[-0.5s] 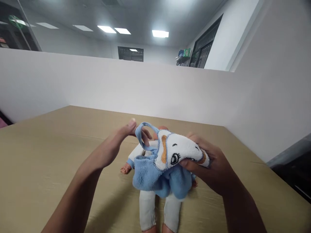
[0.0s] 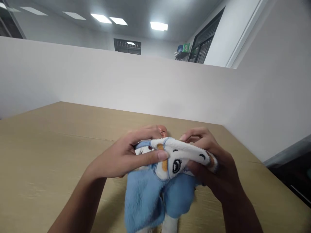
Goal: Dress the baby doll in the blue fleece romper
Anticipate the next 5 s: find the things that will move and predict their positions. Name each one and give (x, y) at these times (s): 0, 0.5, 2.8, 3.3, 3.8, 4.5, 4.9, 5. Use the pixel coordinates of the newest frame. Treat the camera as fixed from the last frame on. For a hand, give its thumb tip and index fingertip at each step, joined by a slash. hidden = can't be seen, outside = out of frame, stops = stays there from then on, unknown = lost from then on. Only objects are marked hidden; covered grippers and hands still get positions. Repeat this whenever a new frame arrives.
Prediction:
blue fleece romper: (163, 181) (164, 170) (169, 178) (172, 166) (172, 209) (150, 230) (148, 206) (146, 216)
left hand: (167, 158)/(165, 156) (159, 136)/(162, 134) (141, 205)/(143, 185) (155, 174)/(153, 169) (164, 213)/(161, 191) (138, 228)/(140, 209) (138, 206)/(140, 192) (136, 215)/(137, 195)
right hand: (183, 164)/(187, 160) (199, 173)/(198, 171) (185, 199)/(172, 189) (197, 206)/(163, 167) (178, 209)/(173, 191) outside/(156, 220) (154, 208)/(152, 201) (152, 218)/(152, 214)

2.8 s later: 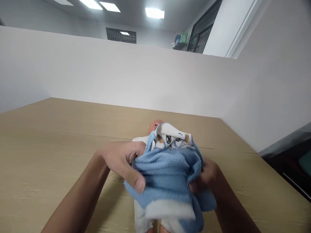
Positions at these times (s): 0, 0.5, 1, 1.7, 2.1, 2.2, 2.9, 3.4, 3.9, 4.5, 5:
baby doll in white outfit: (155, 126) (155, 126) (155, 126) (155, 126) (155, 126) (155, 126) (155, 126) (155, 160) (156, 153) stops
blue fleece romper: (169, 173) (171, 161) (173, 204) (151, 222) (149, 200) (147, 209) (146, 222) (147, 197) (154, 200) (160, 202) (164, 200)
left hand: (140, 205)/(141, 182) (154, 171)/(152, 165) (164, 210)/(160, 186) (139, 221)/(140, 203) (138, 201)/(140, 187) (137, 210)/(137, 189) (135, 225)/(137, 208) (130, 195)/(133, 179) (131, 205)/(137, 177) (164, 191)/(157, 179) (162, 201)/(169, 186)
right hand: (186, 194)/(172, 184) (199, 201)/(162, 162) (178, 204)/(173, 185) (160, 228)/(157, 213) (154, 202)/(152, 195) (153, 212)/(152, 207) (152, 226)/(151, 213) (152, 210)/(148, 195) (168, 184)/(159, 174) (174, 184)/(164, 173) (178, 179)/(169, 176)

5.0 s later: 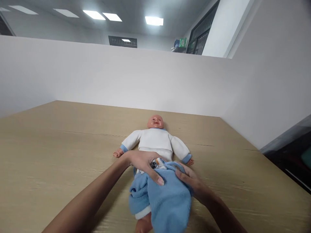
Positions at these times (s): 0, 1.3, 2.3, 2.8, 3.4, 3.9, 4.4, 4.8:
blue fleece romper: (161, 191) (161, 186) (165, 211) (168, 210) (163, 191) (159, 180) (153, 179) (151, 176)
left hand: (159, 190)/(167, 177) (164, 182)/(166, 182) (169, 215)/(172, 188) (165, 223)/(169, 185) (155, 194)/(157, 186) (147, 160)/(147, 161) (145, 152)/(142, 156) (148, 147)/(144, 150)
right hand: (176, 170)/(167, 169) (199, 211)/(171, 183) unknown

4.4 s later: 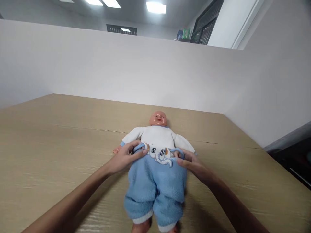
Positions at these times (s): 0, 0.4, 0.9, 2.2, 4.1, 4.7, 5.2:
blue fleece romper: (156, 178) (154, 174) (155, 167) (156, 168) (157, 166) (158, 170) (156, 163)
left hand: (148, 151)/(145, 154) (151, 144)/(147, 148) (149, 140)/(145, 144) (140, 148)/(142, 150) (142, 144)/(146, 143) (141, 150)/(145, 146) (141, 143)/(143, 146)
right hand: (175, 159)/(178, 162) (171, 154)/(171, 156) (172, 144)/(169, 146) (178, 149)/(172, 147) (177, 146)/(175, 143) (177, 162)/(174, 158) (178, 150)/(172, 145)

